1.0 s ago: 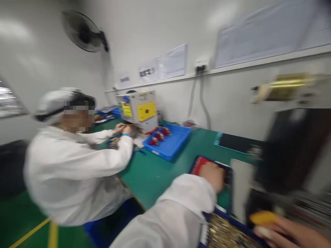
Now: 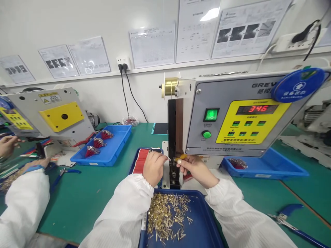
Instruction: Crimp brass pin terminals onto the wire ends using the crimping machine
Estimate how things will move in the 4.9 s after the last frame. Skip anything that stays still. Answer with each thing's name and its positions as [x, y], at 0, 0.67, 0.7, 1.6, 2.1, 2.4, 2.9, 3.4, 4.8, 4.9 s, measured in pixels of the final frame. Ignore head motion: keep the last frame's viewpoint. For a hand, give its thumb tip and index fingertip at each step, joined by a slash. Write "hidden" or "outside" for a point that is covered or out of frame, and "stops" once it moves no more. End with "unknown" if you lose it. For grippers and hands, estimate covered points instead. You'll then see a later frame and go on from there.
right hand: [177, 160]/[178, 166] [177, 159]/[179, 164] [177, 159]/[179, 164] [178, 158]/[179, 164] [177, 158]/[179, 164] [178, 158]/[179, 164] [177, 158]/[181, 164] [177, 159]/[181, 164] [178, 205]/[182, 200] [178, 210]/[179, 204]

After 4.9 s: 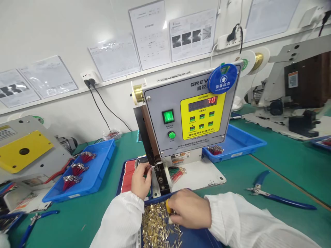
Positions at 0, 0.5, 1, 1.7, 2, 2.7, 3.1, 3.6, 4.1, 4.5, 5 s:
brass pin terminal: hidden hidden hidden hidden hidden hidden hidden hidden hidden [163, 198] [159, 171]
left hand: [150, 168]/[151, 167] [150, 168]/[151, 168] [148, 168]/[151, 167] [142, 174]/[145, 177] [142, 175]/[144, 176] [142, 168]/[144, 171] [143, 169]/[145, 171] [142, 169]/[145, 171] [142, 168]/[144, 171] [141, 167]/[143, 170] [144, 167]/[147, 168]
right hand: [172, 220]/[172, 212] [171, 212]/[173, 210] [172, 206]/[171, 208] [170, 210]/[176, 212] [170, 210]/[176, 211] [170, 210]/[176, 212] [170, 209]/[176, 211] [170, 209]/[175, 212] [170, 209]/[175, 212] [164, 202]/[165, 199] [160, 174]/[163, 172]

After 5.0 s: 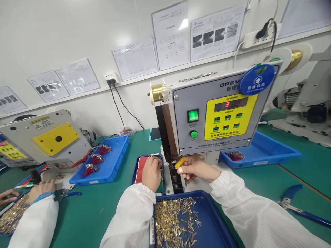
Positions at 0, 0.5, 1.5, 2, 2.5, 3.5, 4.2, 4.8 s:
brass pin terminal: [175, 169] [174, 163] stops
left hand: [159, 163]/[162, 164] [163, 165]/[167, 163] stops
right hand: [177, 171]/[178, 170] [175, 163]/[178, 168] stops

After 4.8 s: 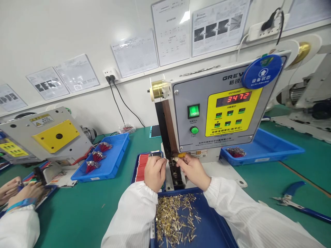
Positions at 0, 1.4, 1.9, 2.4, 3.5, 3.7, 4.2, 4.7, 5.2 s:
brass pin terminal: [173, 159] [173, 160] [174, 159] [197, 166] hidden hidden hidden hidden hidden
short colored wires: [168, 160] [168, 161] [169, 161] [191, 170] hidden hidden hidden hidden hidden
left hand: [164, 162]/[167, 161] [164, 163]/[167, 161] [164, 162]/[163, 166] [163, 160]/[160, 170] [161, 160]/[163, 162] [162, 161]/[164, 163] [163, 161]/[165, 162] [141, 163]/[144, 164] [148, 160]/[150, 160]
right hand: [176, 158]/[179, 164] [176, 158]/[179, 163] [178, 157]/[181, 163] [200, 163]/[202, 166] [187, 213]/[189, 207] [189, 209]/[191, 208] [189, 202]/[185, 202] [184, 198]/[180, 199] [187, 196]/[183, 199]

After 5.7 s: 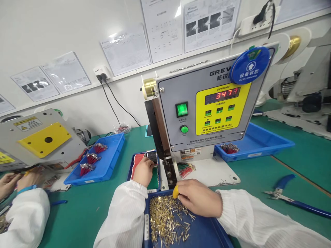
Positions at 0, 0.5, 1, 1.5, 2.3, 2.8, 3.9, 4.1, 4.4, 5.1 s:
brass pin terminal: hidden hidden hidden hidden [168, 189] [168, 165] [167, 160] stops
short colored wires: [155, 166] [155, 167] [155, 167] hidden hidden hidden [160, 161] stops
left hand: [152, 164]/[155, 167] [152, 167]/[154, 169] [151, 167]/[153, 169] [150, 161]/[153, 162] [151, 161]/[153, 163] [153, 160]/[156, 161] [157, 162]/[160, 160] stops
right hand: [181, 196]/[178, 199] [181, 196]/[178, 199] [181, 196]/[178, 199] [180, 197]/[177, 200] [172, 187]/[170, 190] [168, 167]/[172, 166] [169, 158]/[172, 164] stops

